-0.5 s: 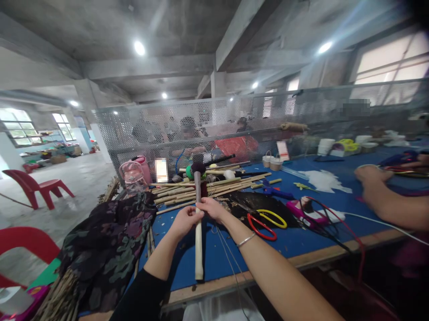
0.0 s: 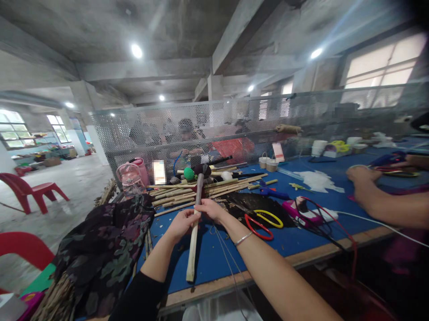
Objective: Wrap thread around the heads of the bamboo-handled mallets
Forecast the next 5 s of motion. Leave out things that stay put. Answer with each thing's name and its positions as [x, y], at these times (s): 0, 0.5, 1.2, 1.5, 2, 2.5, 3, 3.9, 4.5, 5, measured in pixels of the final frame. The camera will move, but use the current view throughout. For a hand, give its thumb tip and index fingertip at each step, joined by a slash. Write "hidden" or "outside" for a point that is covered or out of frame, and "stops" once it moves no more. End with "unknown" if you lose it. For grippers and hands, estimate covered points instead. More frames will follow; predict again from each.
left hand: [203, 214]/[200, 217] [202, 212]/[203, 215] [203, 213]/[198, 219] [200, 212]/[201, 216] [197, 207]/[199, 212] [197, 206]/[197, 208] [194, 203]/[198, 213] [200, 206]/[198, 214] [200, 205]/[203, 213] [198, 213]/[196, 203]
right hand: [193, 207]/[197, 209] [196, 204]/[198, 204] [193, 207]/[197, 209] [196, 204]/[197, 205] [199, 200]/[200, 203] [196, 203]/[195, 204] [193, 206]/[195, 209] [197, 199]/[200, 204] [197, 199]/[198, 203] [196, 206]/[197, 204]

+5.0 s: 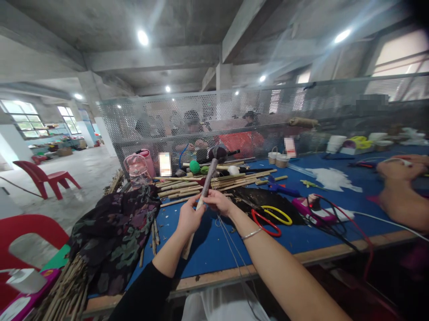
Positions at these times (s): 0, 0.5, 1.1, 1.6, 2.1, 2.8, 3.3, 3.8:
bamboo-handled mallet with dark head: [201, 201] [200, 201] [196, 200] [187, 198] stops
gray thread strand: [228, 239] [232, 239] [233, 244] [233, 240] [233, 237] [235, 200] [235, 187] [239, 161]
left hand: [205, 206]/[202, 196] [202, 206]/[200, 198] [199, 204]/[198, 195] [190, 202]/[188, 194] stops

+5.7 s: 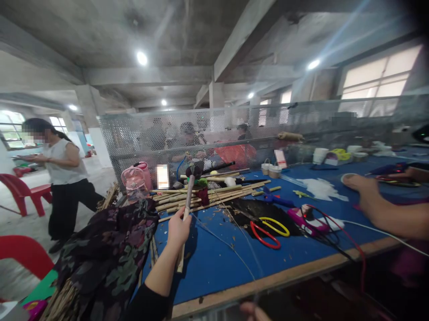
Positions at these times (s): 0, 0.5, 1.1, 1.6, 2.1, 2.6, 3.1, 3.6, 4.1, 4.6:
bamboo-handled mallet with dark head: [186, 214] [186, 213] [191, 213] [191, 214] [195, 214] [196, 214] [201, 211] [205, 213] stops
left hand: [189, 216]/[186, 207] [189, 215]/[185, 206] [191, 218]/[192, 206] [194, 217]/[193, 206] [197, 218]/[197, 213] [202, 214]/[199, 211] [207, 213]/[201, 211] [208, 212]/[208, 219] [206, 213]/[207, 220] [207, 218]/[207, 221]

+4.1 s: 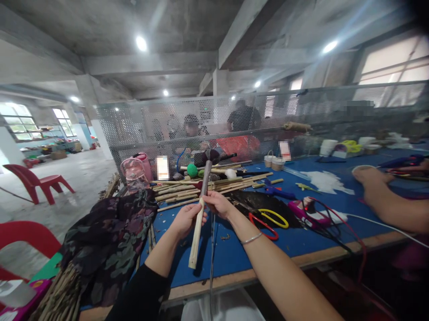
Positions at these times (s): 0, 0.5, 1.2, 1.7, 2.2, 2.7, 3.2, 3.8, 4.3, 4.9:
left hand: [203, 203]/[204, 210] [204, 208]/[204, 211] [201, 200]/[204, 213] [202, 203]/[204, 209] [203, 205]/[201, 201] [204, 206]/[199, 209] [206, 208]/[201, 207] [202, 202]/[201, 204] stops

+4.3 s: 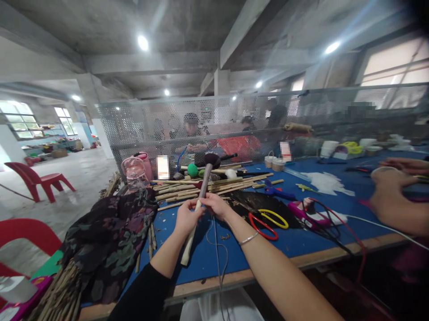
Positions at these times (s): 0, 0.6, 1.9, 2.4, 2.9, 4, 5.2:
gray thread strand: [217, 245] hidden [219, 246] [218, 245] [221, 245] [215, 227] [219, 227]

